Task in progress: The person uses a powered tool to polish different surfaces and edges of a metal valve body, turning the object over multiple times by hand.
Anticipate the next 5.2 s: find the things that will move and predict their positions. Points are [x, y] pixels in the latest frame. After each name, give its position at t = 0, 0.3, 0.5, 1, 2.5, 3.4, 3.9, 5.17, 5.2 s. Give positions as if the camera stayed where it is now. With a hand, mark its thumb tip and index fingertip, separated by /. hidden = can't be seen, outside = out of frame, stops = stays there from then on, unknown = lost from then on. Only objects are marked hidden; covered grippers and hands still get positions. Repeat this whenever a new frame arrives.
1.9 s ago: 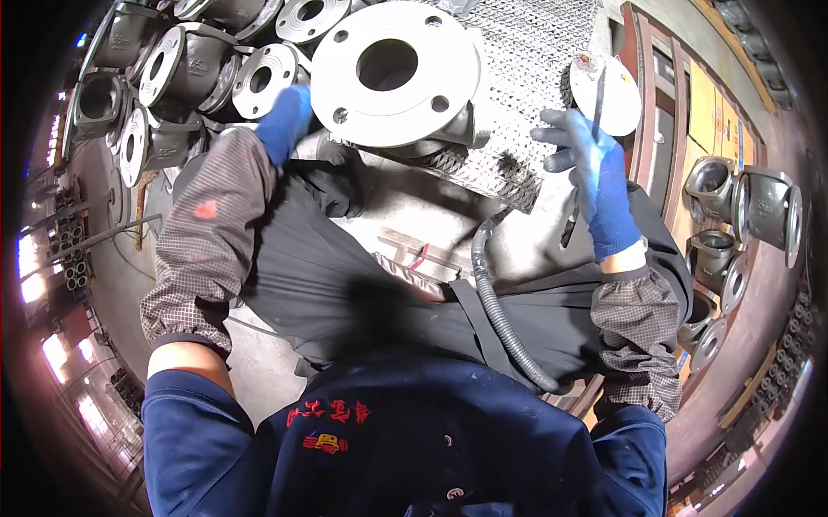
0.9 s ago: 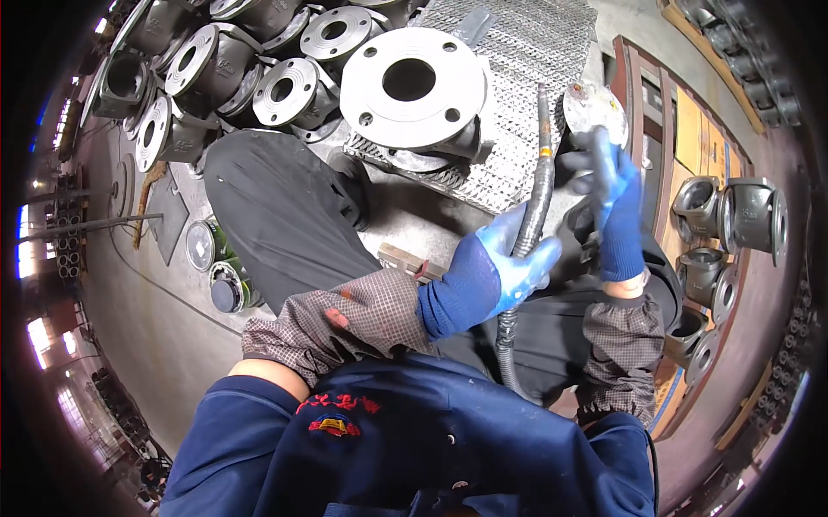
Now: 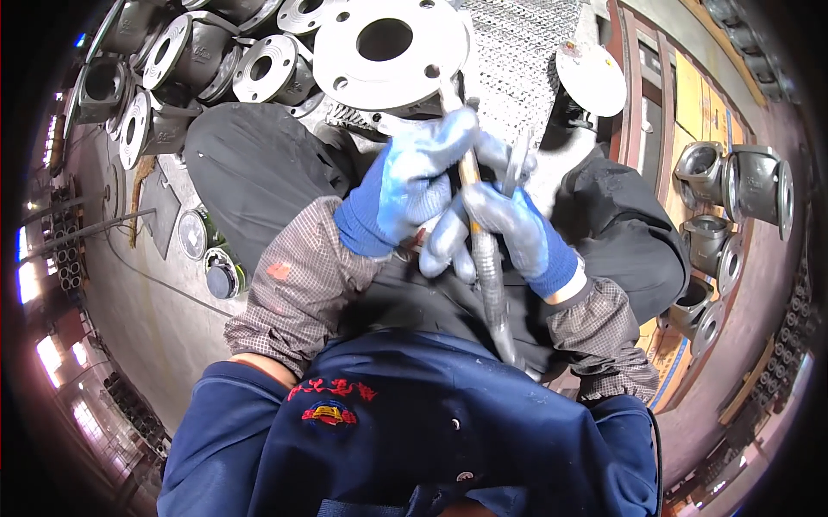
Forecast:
flanged metal valve body: [393, 62] [393, 62] [393, 62] [393, 62] [393, 62] [393, 62] [393, 62] [462, 113] [457, 114]
pen grinder with ribbed hose: [477, 222] [460, 217] [462, 211] [482, 212] [529, 204] [514, 172] [569, 135] [576, 150] [577, 148]
flat metal scraper blade: [510, 187] [495, 189] [495, 185] [519, 194] [551, 182] [547, 185] [590, 122] [603, 130] [604, 129]
left hand: [460, 122]/[496, 151] [462, 130]/[487, 149] [469, 131]/[488, 154] [484, 137]/[508, 163] [501, 133]/[522, 157] [485, 92]/[513, 114] [392, 7]/outside [411, 71]/[409, 65] [402, 73]/[402, 70]
right hand: [465, 190]/[442, 232] [456, 187]/[433, 214] [459, 178]/[436, 205] [474, 190]/[461, 221] [513, 192]/[499, 203] [511, 200]/[487, 186] [571, 88]/[532, 94] [560, 138]/[557, 112] [563, 142]/[562, 109]

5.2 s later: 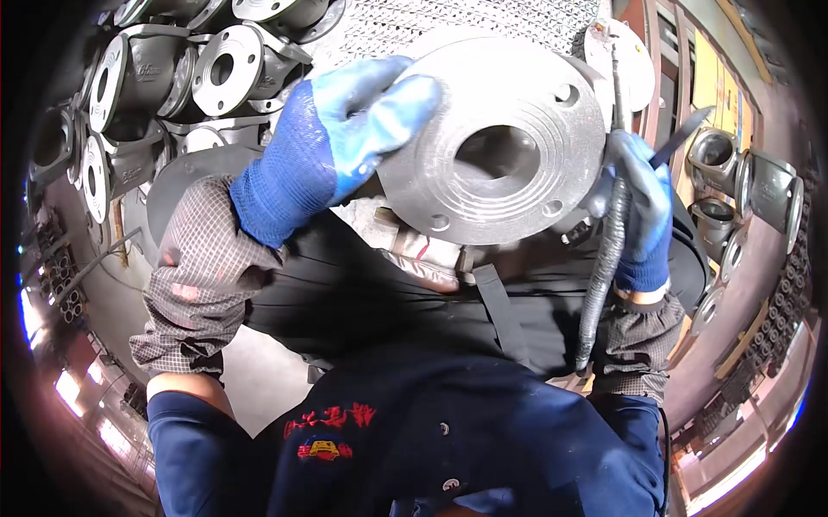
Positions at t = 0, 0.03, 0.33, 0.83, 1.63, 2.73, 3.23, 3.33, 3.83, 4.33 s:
flanged metal valve body: [494, 145] [488, 146] [445, 145] [411, 137] [423, 139] [399, 134] [412, 158] [410, 178] [401, 144] [399, 174]
pen grinder with ribbed hose: [620, 191] [622, 191] [596, 183] [540, 179] [622, 168] [382, 277] [347, 286] [352, 305] [372, 237] [383, 246]
flat metal scraper blade: [649, 165] [652, 167] [631, 161] [571, 132] [636, 161] [466, 264] [390, 269] [378, 268] [393, 256] [417, 248]
left hand: [430, 97]/[418, 72] [416, 98]/[407, 76] [343, 86]/[357, 65] [307, 73]/[319, 64] [406, 185]/[334, 68] [266, 203]/[346, 101] [281, 196]/[354, 106] [319, 240]/[361, 130] [358, 155]/[375, 102] [347, 181]/[393, 106]
right hand: [600, 167]/[598, 132] [604, 173]/[607, 133] [587, 133]/[562, 148] [526, 107]/[502, 142] [636, 107]/[593, 104] [370, 294]/[353, 252] [325, 283]/[323, 275] [335, 282]/[328, 303] [367, 246]/[392, 244] [358, 252]/[368, 249]

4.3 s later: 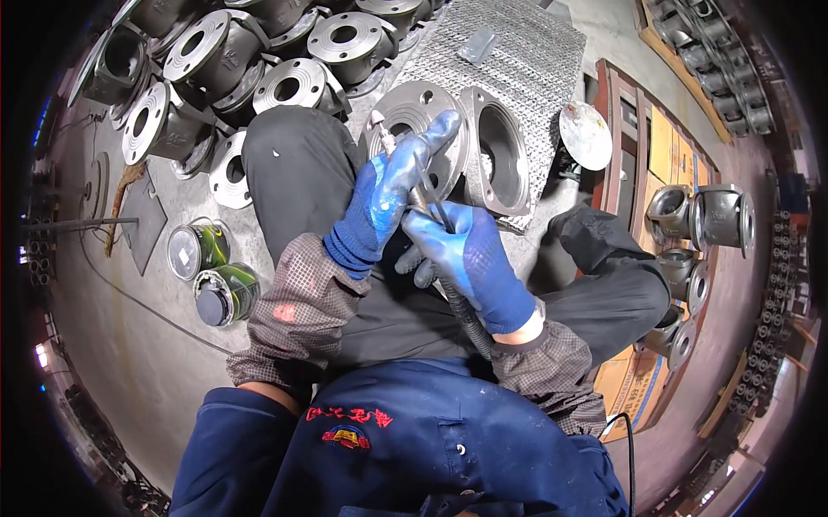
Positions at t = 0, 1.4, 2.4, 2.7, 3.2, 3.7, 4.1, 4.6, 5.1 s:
flanged metal valve body: [459, 147] [435, 137] [433, 140] [440, 137] [460, 152] [452, 152] [457, 146] [466, 136] [479, 132]
pen grinder with ribbed hose: [427, 213] [447, 205] [442, 208] [440, 206] [424, 206] [578, 239] [492, 269] stops
flat metal scraper blade: [448, 225] [443, 239] [436, 244] [450, 219] [436, 236] [603, 224] [576, 244] [607, 200] [583, 174]
left hand: [428, 146]/[451, 123] [416, 134]/[443, 111] [403, 154]/[445, 126] [402, 138]/[442, 131] [419, 169]/[450, 129] [457, 178]/[422, 107] [437, 148]/[421, 94] [418, 109]/[409, 80] [438, 100]/[418, 76]
right hand: [406, 217]/[405, 230] [454, 159]/[402, 187] [452, 164]/[411, 170] [444, 162]/[389, 198] [396, 217]/[410, 224] [591, 194]/[568, 203] [582, 208]/[574, 196] [602, 197]/[604, 185] [582, 175]/[581, 161]

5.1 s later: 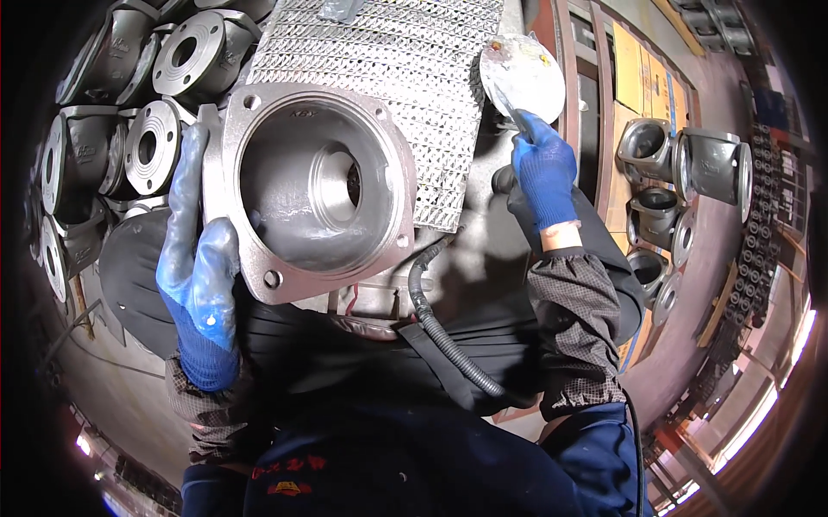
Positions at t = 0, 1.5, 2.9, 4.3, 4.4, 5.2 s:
flanged metal valve body: [308, 187] [273, 215] [273, 233] [285, 217] [278, 219] [280, 213]
flat metal scraper blade: [525, 132] [524, 135] [524, 233] [519, 229] [516, 231] [459, 177]
left hand: [203, 212]/[202, 138] [257, 234]/[228, 151] [307, 246]/[262, 152] [304, 240]/[276, 156] [297, 242]/[269, 161] [315, 231]/[269, 147]
right hand: [524, 134]/[520, 114] [539, 148]/[497, 116] [464, 227]/[453, 203] [458, 206]/[445, 188] [462, 211]/[451, 193] [401, 153]/[477, 125]

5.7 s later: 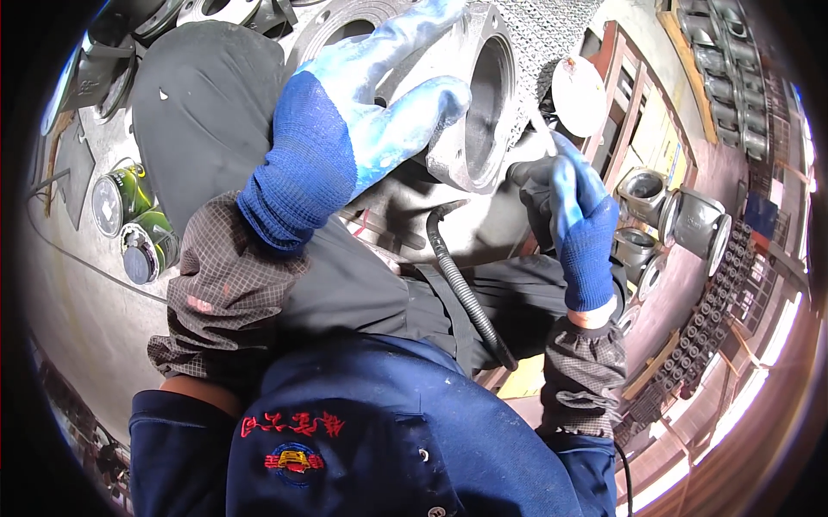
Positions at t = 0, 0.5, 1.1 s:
flat metal scraper blade: [559, 162] [549, 161] [566, 205]
right hand: [557, 166]/[562, 138] [546, 164]/[534, 132] [540, 173]/[521, 134]

